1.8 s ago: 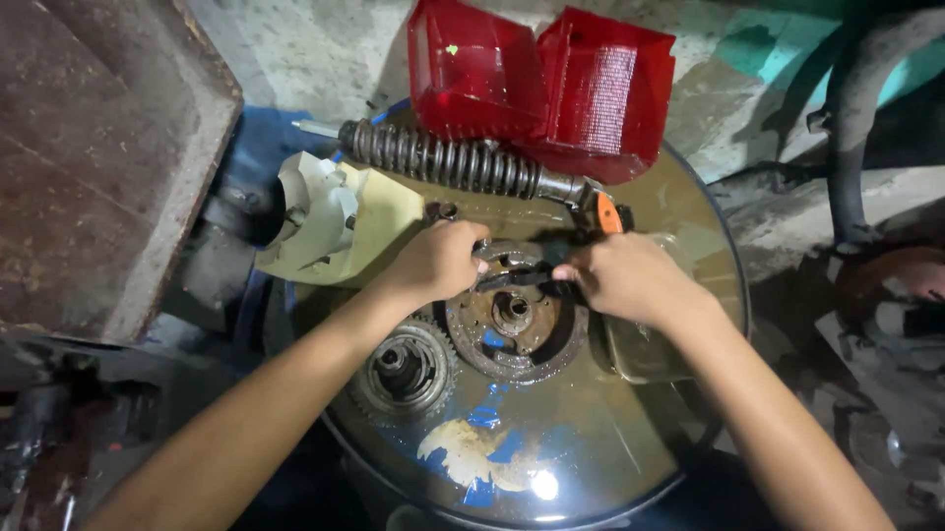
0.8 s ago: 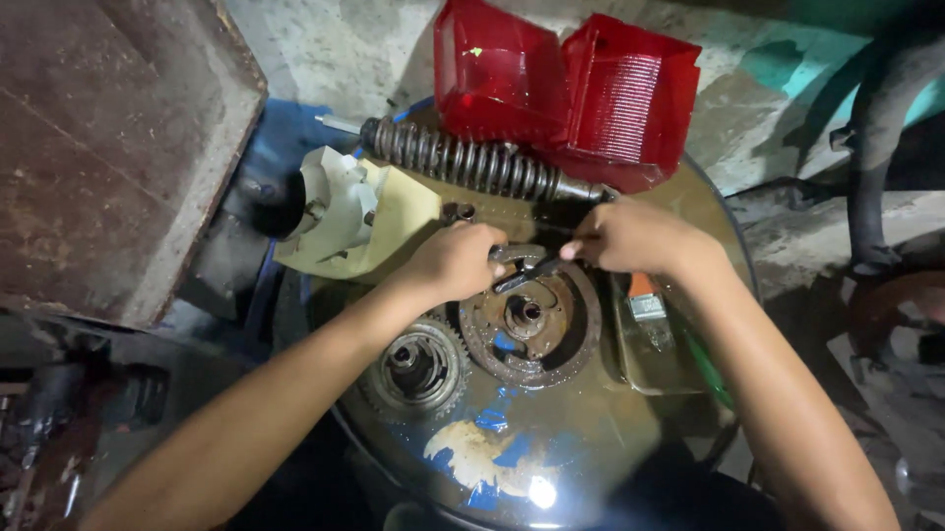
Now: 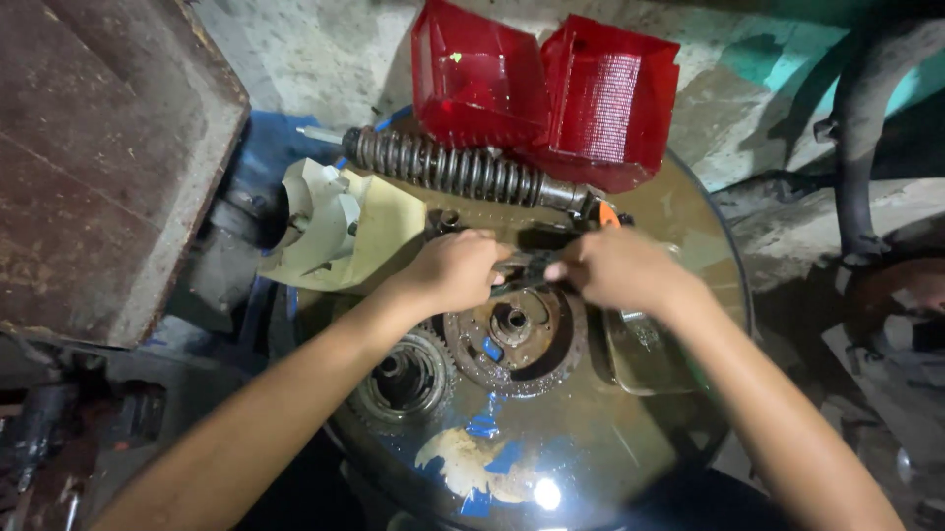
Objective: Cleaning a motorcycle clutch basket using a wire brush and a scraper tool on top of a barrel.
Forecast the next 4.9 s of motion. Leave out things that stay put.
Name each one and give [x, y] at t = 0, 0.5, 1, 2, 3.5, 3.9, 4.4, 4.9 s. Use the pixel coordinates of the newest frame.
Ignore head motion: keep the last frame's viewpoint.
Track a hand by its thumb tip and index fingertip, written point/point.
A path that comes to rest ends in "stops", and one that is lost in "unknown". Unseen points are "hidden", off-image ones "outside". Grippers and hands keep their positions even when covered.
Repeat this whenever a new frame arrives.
small black wire brush: [534, 280] [544, 284] [558, 340] [548, 349] [550, 330] [563, 323] [547, 335] [548, 332]
left hand: [499, 281]/[501, 266] [497, 277]/[502, 259] [501, 277]/[509, 266] [503, 276]/[507, 266] [500, 263]/[510, 245] [493, 266]/[508, 246] stops
right hand: [560, 278]/[570, 286] [575, 289]/[584, 290] [587, 333]/[599, 341] [578, 341]/[596, 353] [580, 324]/[591, 333] [594, 320]/[616, 326] [573, 321]/[594, 340] [574, 310]/[598, 329]

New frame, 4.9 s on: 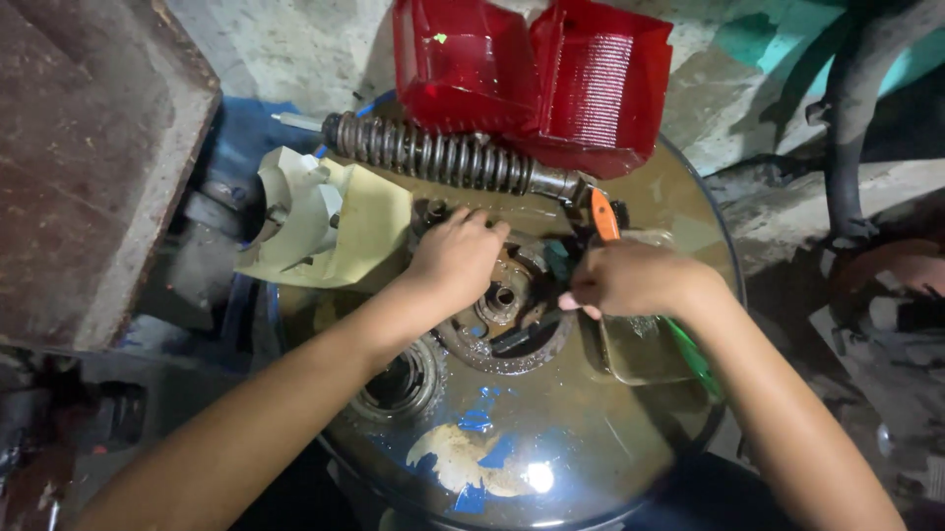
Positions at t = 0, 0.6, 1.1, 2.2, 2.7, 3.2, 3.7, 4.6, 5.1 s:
small black wire brush: [542, 324] [554, 313] [545, 315] [561, 314] [556, 305] [557, 320] [552, 304] [548, 299] [556, 323]
left hand: [477, 253]/[501, 235] [480, 253]/[500, 236] [480, 252]/[502, 235] [460, 275]/[469, 233] [455, 277]/[467, 231] [459, 275]/[465, 236] [453, 275]/[465, 245] [466, 271]/[464, 238] [455, 271]/[472, 229]
right hand: [568, 301]/[592, 321] [583, 285]/[589, 301] [572, 300]/[579, 301] [600, 382]/[583, 311] [620, 366]/[572, 301] [606, 384]/[577, 323] [599, 365]/[565, 301] [586, 346]/[565, 306] [623, 381]/[574, 326]

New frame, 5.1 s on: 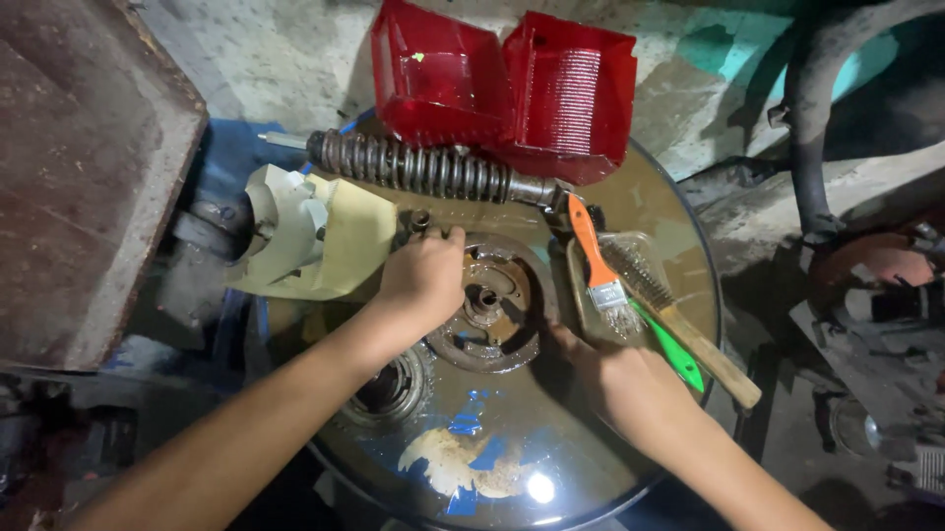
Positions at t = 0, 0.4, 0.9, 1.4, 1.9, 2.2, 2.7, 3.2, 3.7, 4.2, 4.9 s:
small black wire brush: [537, 324] [541, 321] [530, 312] [538, 298] [549, 303] [551, 303] [540, 303] [555, 308] [544, 303] [536, 303] [555, 323]
right hand: [604, 378]/[554, 326] [587, 374]/[555, 312] [565, 359]/[546, 308] [561, 326]/[563, 311] [585, 341]/[590, 331] [574, 339]/[583, 313] [560, 333]/[570, 312] [591, 349]/[586, 317] [574, 340]/[568, 309] [566, 340]/[559, 301] [589, 325]/[578, 327]

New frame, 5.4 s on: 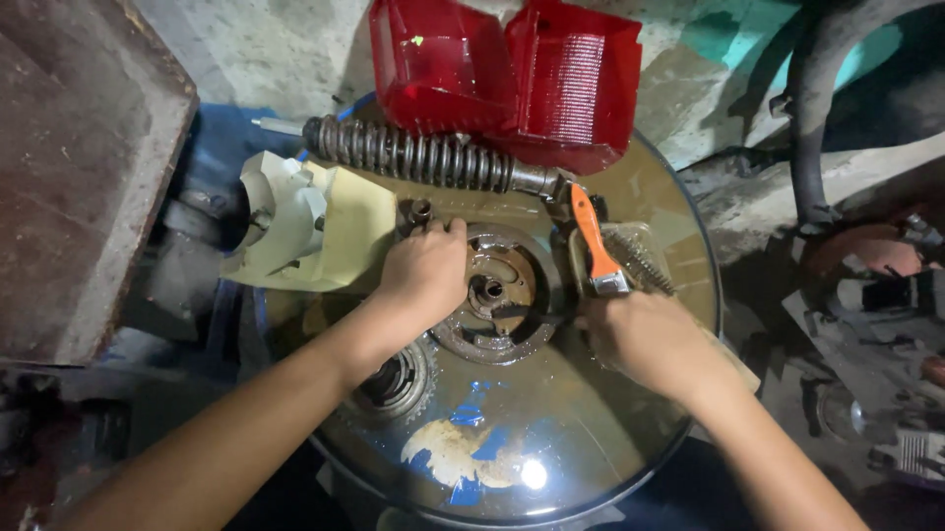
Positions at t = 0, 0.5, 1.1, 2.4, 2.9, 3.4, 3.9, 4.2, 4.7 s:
rusty round clutch basket: [492, 292] [487, 295] [489, 294] [502, 301] [508, 298] [518, 276] [503, 269] [500, 269] [493, 268]
small black wire brush: [552, 314] [524, 307] [528, 307] [568, 333] [562, 328] [549, 309] [538, 306] stops
left hand: [448, 270]/[451, 239] [454, 259]/[467, 229] [452, 262]/[467, 228] [487, 278]/[476, 243] [502, 271]/[496, 239] [501, 253]/[512, 213] [485, 248]/[500, 204] [484, 249]/[499, 204] [469, 246]/[483, 200]
right hand: [595, 343]/[603, 338] [549, 282]/[576, 305] [550, 295]/[568, 303] [618, 349]/[628, 344] [599, 330]/[608, 331] [581, 307]/[602, 314] [573, 318]/[578, 319] [568, 309]/[580, 315] [564, 308]/[583, 323]

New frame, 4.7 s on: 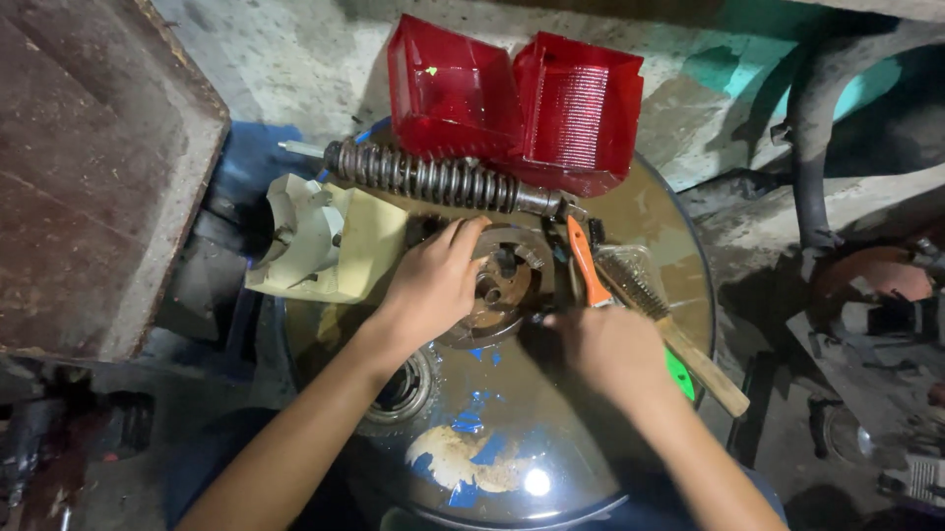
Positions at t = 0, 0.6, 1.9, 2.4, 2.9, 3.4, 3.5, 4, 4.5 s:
small black wire brush: [532, 319] [537, 320] [548, 331] [541, 328] [533, 320] stops
left hand: [471, 264]/[485, 222] [476, 275]/[492, 237] [506, 251]/[528, 224] [493, 252]/[504, 230] [435, 394]/[457, 313] [379, 438]/[427, 339] [380, 439]/[426, 342] [377, 428]/[422, 337] [373, 431]/[424, 345]
right hand: [559, 325]/[577, 339] [557, 327]/[576, 320] [568, 344]/[581, 339] [561, 345]/[580, 320] stops

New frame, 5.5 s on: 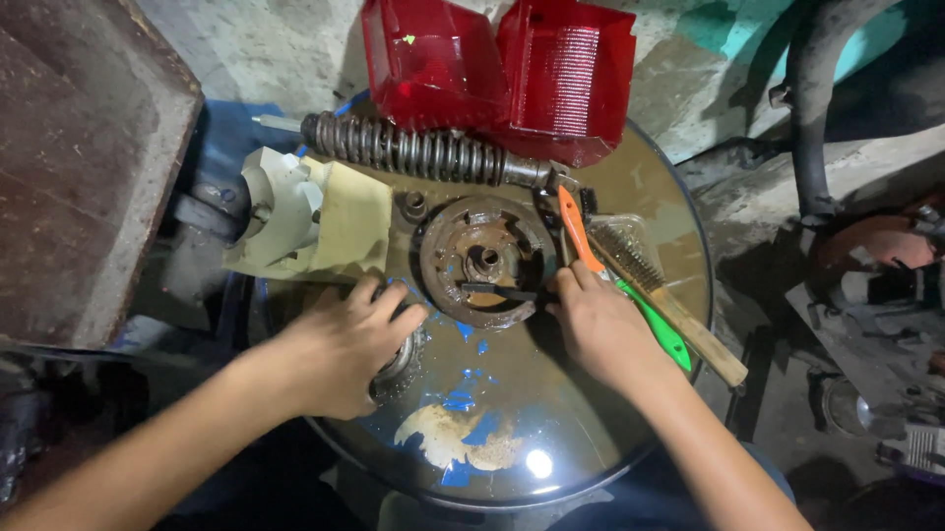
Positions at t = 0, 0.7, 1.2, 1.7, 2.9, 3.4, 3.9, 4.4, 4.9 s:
silver toothed clutch hub gear: [378, 350] [393, 355] [390, 359] [392, 336] [472, 385] [471, 387] [464, 391] [463, 402] [419, 381]
small dark metal bushing: [413, 205] [413, 205] [413, 205] [413, 205] [453, 227] [455, 224] [444, 222] [403, 216] [399, 207]
left hand: [360, 407]/[406, 322] [374, 410]/[423, 299] [371, 410]/[428, 295] [395, 364]/[409, 230] [456, 239]/[455, 232] [450, 240]/[451, 224] [438, 234]/[443, 209] [416, 216]/[420, 186] [410, 205]/[411, 178]
right hand: [550, 312]/[564, 295] [407, 356]/[433, 339] [404, 340]/[424, 337] [416, 340]/[418, 343] [497, 383]/[499, 361] [495, 392]/[534, 397] [475, 381]/[510, 337] [372, 424]/[332, 335] [446, 436]/[393, 347]

